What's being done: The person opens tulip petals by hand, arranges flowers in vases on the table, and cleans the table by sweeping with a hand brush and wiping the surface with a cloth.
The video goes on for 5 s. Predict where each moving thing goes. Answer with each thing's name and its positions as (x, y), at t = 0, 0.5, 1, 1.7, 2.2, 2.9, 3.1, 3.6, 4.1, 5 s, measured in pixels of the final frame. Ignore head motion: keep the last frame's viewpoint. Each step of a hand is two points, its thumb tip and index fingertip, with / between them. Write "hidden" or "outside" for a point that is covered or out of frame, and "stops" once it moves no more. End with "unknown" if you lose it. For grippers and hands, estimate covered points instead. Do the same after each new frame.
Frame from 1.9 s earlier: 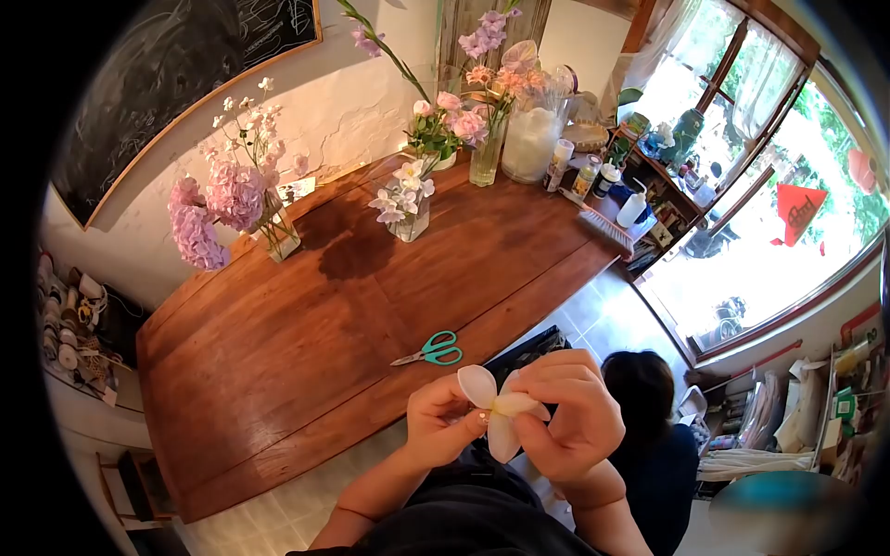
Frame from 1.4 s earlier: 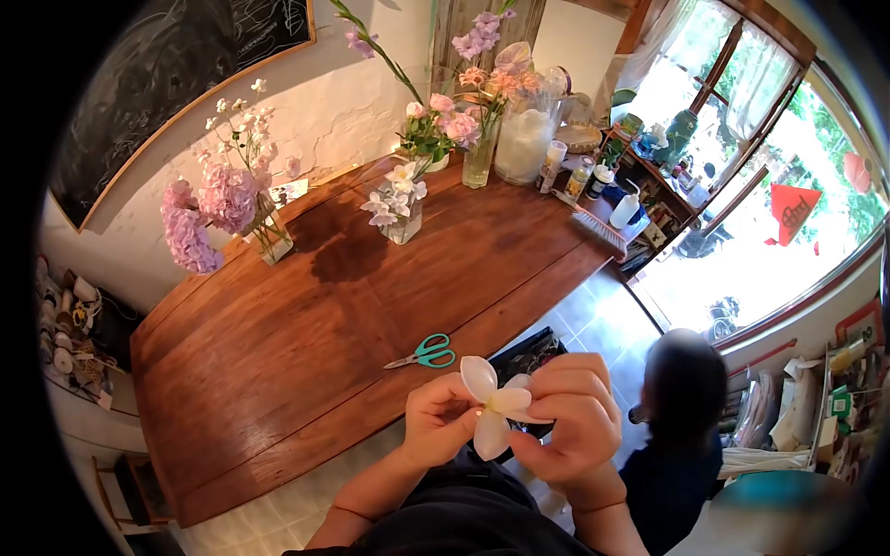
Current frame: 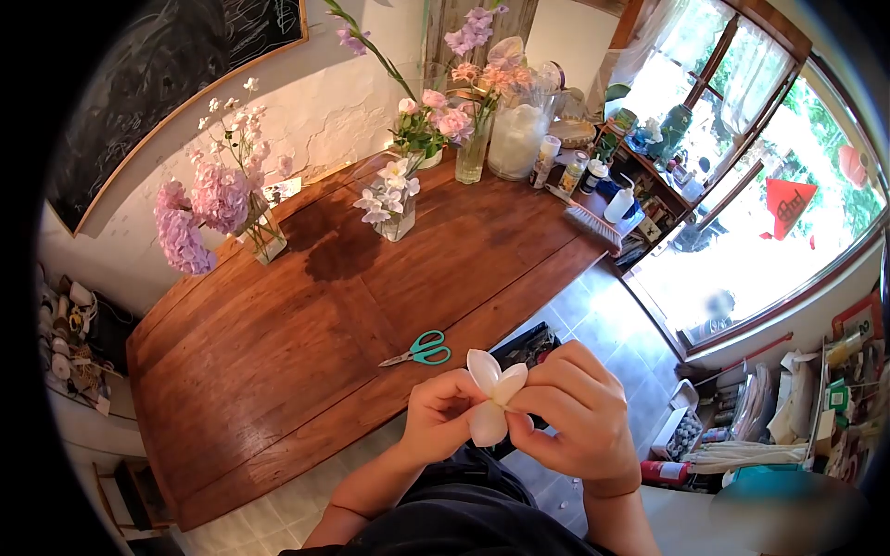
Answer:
white tulip: (495, 399) (497, 403) (499, 408) (490, 413) (488, 423) (494, 428) (493, 426) (484, 440) (490, 414) (497, 404)
left hand: (487, 412)/(488, 402) (491, 419)/(491, 407) (494, 423)/(496, 408) (488, 437)/(493, 409) (489, 440)/(486, 414) (489, 438)/(490, 422) (487, 439)/(487, 422) (474, 451)/(472, 421) (489, 433)/(478, 410) (497, 423)/(485, 412)
right hand: (517, 406)/(519, 404) (525, 417)/(525, 408) (533, 423)/(531, 406) (519, 436)/(511, 427) (522, 445)/(519, 442) (519, 445)/(519, 435) (516, 444)/(515, 434) (524, 457)/(521, 460) (571, 424)/(597, 402) (513, 430)/(527, 424)

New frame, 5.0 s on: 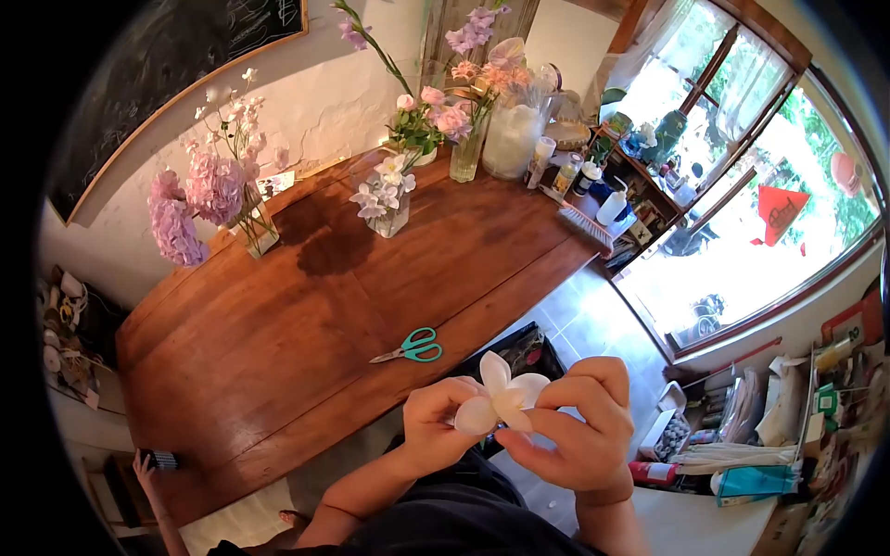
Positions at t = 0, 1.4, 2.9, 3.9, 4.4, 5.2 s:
left hand: (497, 418)/(485, 407) (511, 422)/(502, 411) (513, 427)/(501, 411) (511, 437)/(500, 414) (514, 440)/(499, 415) (497, 415)/(488, 411)
right hand: (515, 424)/(530, 417) (526, 418)/(529, 412) (530, 441)/(530, 434) (524, 448)/(516, 448) (517, 451)/(505, 455) (543, 437)/(535, 440)

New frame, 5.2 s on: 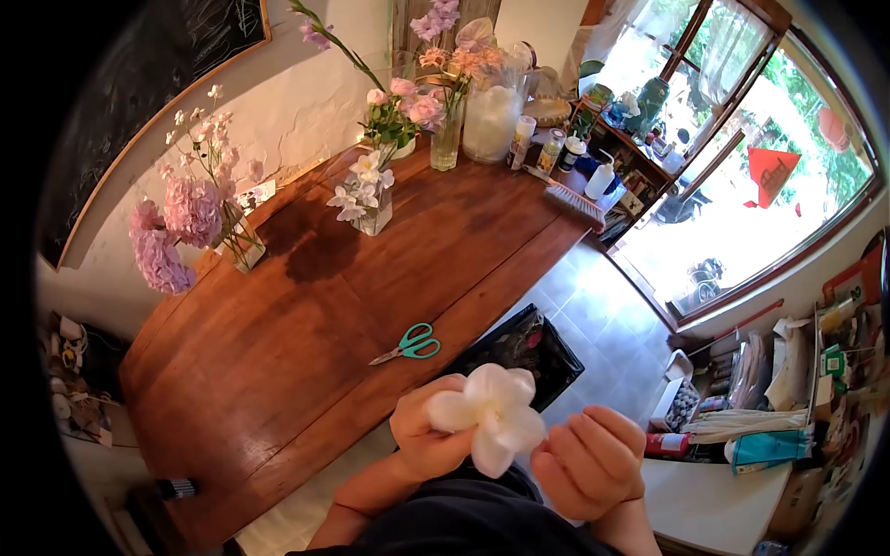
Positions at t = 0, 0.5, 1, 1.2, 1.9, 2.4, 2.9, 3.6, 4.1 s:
white tulip: (491, 417) (498, 431) (501, 436) (502, 435) (506, 427) (513, 422) (507, 428) (512, 446) (501, 449)
left hand: (494, 422)/(484, 419) (499, 439)/(479, 418) (505, 437)/(488, 420) (507, 440)/(490, 423) (505, 430)/(493, 421) (507, 429)/(500, 417) (510, 431)/(498, 413) (516, 440)/(499, 428) (508, 447)/(487, 428)
right hand: (544, 444)/(534, 450) (523, 458)/(536, 425) (508, 467)/(527, 461) (507, 477)/(527, 477) (526, 456)/(528, 443) (528, 444)/(539, 441) (537, 451)/(531, 457) (560, 464)/(557, 465) (566, 423)/(572, 437)

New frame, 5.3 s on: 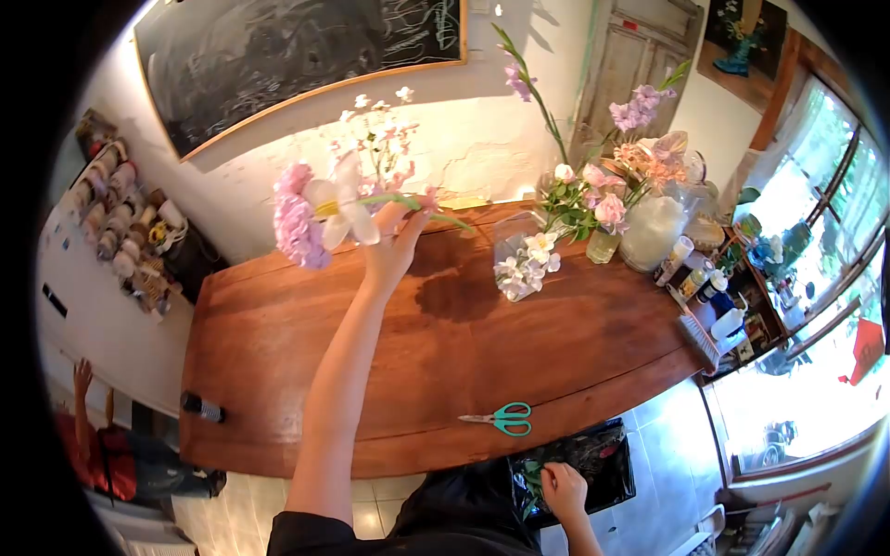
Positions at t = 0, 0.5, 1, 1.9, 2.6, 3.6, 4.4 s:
white tulip: (341, 207) (481, 196) (469, 199) (518, 274) stops
navy coffee cup with white lid: (711, 286) (711, 286) (711, 286) (711, 286) (711, 286) (711, 286) (730, 272)
left hand: (421, 213)/(425, 204) (498, 226)/(500, 218) (489, 224)/(487, 220) (441, 502)/(437, 523) (640, 507)/(636, 519) (696, 414)/(693, 413) (699, 431)/(695, 430)
right hand: (545, 472)/(548, 469) (547, 510)/(551, 510) (541, 546)/(543, 546) outside outside (776, 328)/(775, 319) (739, 277)/(740, 253)

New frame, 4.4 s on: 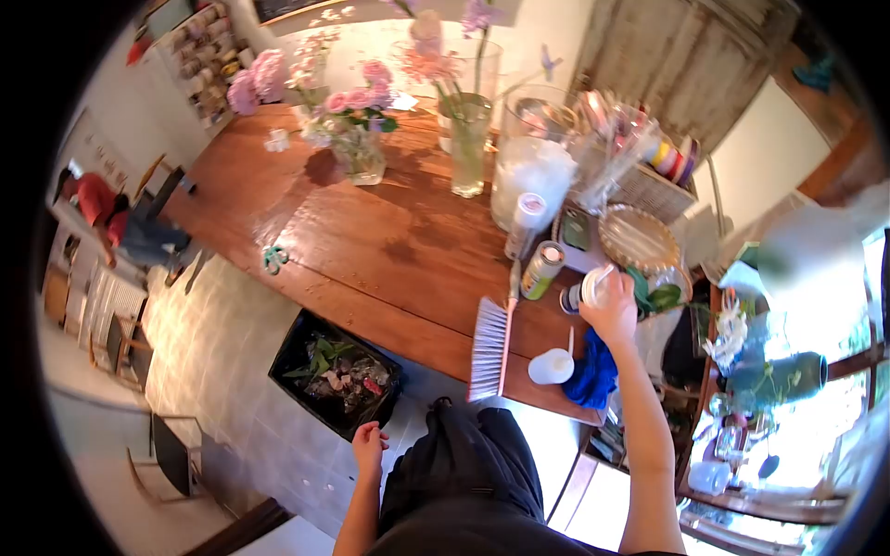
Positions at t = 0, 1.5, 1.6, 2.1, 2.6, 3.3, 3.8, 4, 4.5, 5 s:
navy coffee cup with white lid: (588, 292) (476, 432) (485, 431) (587, 410) (576, 287) stops
white squeeze bottle: (551, 366) (551, 366) (551, 366) (551, 366) (553, 366) (570, 316) stops
blue cloth: (592, 373) (592, 373) (592, 373) (592, 373) (592, 373) (591, 363) (460, 266) (442, 245) (309, 323) (373, 270)
left hand: (375, 427)/(377, 423) (410, 377)/(413, 374) (415, 373)/(418, 370) (424, 366)/(425, 358) (555, 381)/(570, 331) (581, 331)/(564, 290) (356, 412)/(348, 406) (334, 477)/(330, 476) (317, 463)/(316, 462) (337, 486)/(337, 485)
right hand: (586, 304)/(610, 265) (461, 424)/(440, 397) (473, 420)/(454, 392) (590, 406)/(605, 366) (578, 296)/(588, 262) (585, 383)/(597, 357) (472, 288)/(475, 248) (428, 262)/(446, 237) (317, 335)/(305, 322) (356, 294)/(356, 273)

